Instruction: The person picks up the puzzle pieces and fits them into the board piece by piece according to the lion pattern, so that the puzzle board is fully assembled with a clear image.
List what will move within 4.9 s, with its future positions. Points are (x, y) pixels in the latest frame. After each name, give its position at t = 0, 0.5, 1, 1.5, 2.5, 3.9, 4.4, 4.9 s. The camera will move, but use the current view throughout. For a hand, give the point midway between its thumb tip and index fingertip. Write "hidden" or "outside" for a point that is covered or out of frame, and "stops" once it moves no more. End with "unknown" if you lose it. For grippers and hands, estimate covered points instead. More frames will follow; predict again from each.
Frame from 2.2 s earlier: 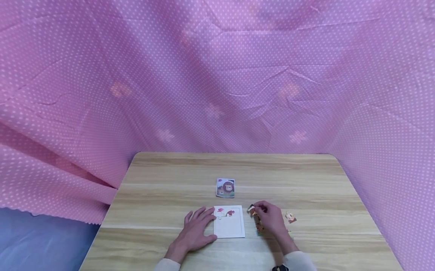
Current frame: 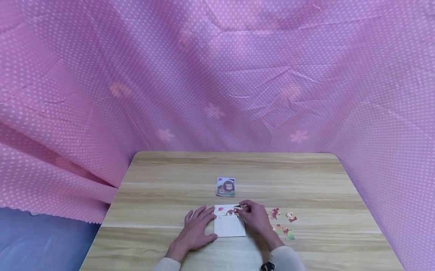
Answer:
green and orange edge puzzle piece: hidden hidden hidden hidden (261, 216) (261, 214) (259, 214) (242, 219)
right hand: (237, 208) (236, 208) (232, 212) (232, 211) (253, 214) (259, 214) (257, 213) (241, 217)

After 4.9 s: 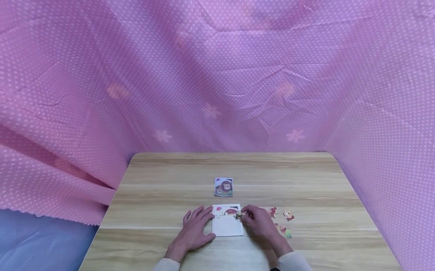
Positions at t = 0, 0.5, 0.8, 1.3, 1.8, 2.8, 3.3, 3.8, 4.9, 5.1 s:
green and orange edge puzzle piece: (239, 216) (229, 217) (223, 219) (218, 216) (219, 215) (218, 217) (220, 222) stops
right hand: (239, 214) (229, 215) (223, 216) (217, 214) (217, 212) (217, 216) (217, 220) (217, 222) (235, 212) (239, 210)

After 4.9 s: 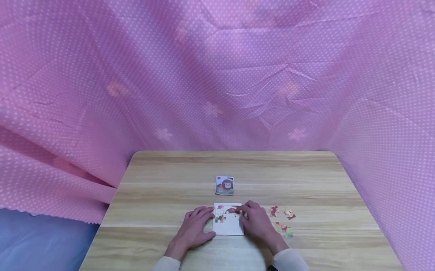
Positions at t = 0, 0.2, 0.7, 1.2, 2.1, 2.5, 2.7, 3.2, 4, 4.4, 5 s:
red-brown lion mane puzzle piece: (274, 211) (274, 211) hidden hidden (278, 218) (279, 217) (279, 217) (268, 216) (244, 227) (242, 231) (238, 230)
right hand: (235, 213) (240, 211) (254, 210) (265, 213) (272, 216) (271, 217) (270, 215) (264, 211) (241, 221) (238, 225) (234, 227)

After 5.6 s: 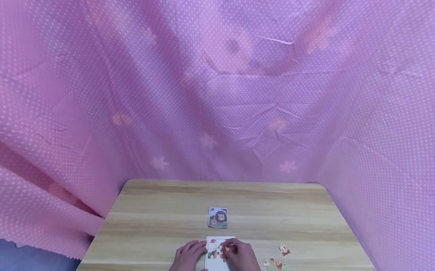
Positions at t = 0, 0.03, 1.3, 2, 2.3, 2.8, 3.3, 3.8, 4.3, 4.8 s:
yellow and brown lion face puzzle piece: (284, 250) (284, 250) (284, 250) (284, 250) (284, 250) (284, 250) (284, 250) (284, 250) (280, 244) (277, 239)
left hand: (206, 260) (206, 260) (205, 256) (205, 255) (205, 255) (205, 257) (206, 258) (205, 256) (204, 252) (203, 246)
right hand: (222, 247) (222, 248) (216, 248) (216, 247) (222, 245) (237, 245) (246, 249) (258, 250) (268, 247) (274, 240)

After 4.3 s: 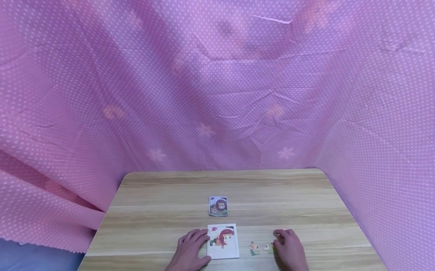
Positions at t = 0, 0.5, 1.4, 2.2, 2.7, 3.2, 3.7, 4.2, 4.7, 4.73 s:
yellow and brown lion face puzzle piece: (283, 231) (279, 227) (288, 236) (278, 239) (269, 239) (251, 237) (241, 232) (233, 235) (230, 240) (230, 240)
right hand: (271, 236) (277, 228) (286, 236) (276, 239) (267, 239) (248, 237) (239, 231) (232, 234) (229, 237) (228, 237)

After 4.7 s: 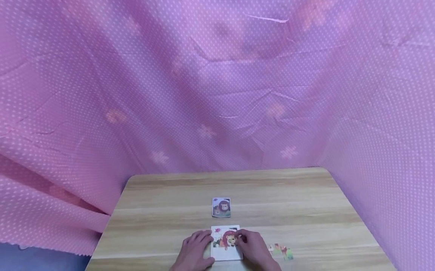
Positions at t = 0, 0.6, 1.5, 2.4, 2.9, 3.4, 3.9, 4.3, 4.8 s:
green and orange corner puzzle piece: hidden hidden hidden hidden (261, 249) (260, 244) (258, 243) (247, 247) (240, 248)
right hand: (231, 238) (231, 237) (229, 235) (251, 244) (256, 248) (254, 245) (252, 242) (242, 243) (235, 245)

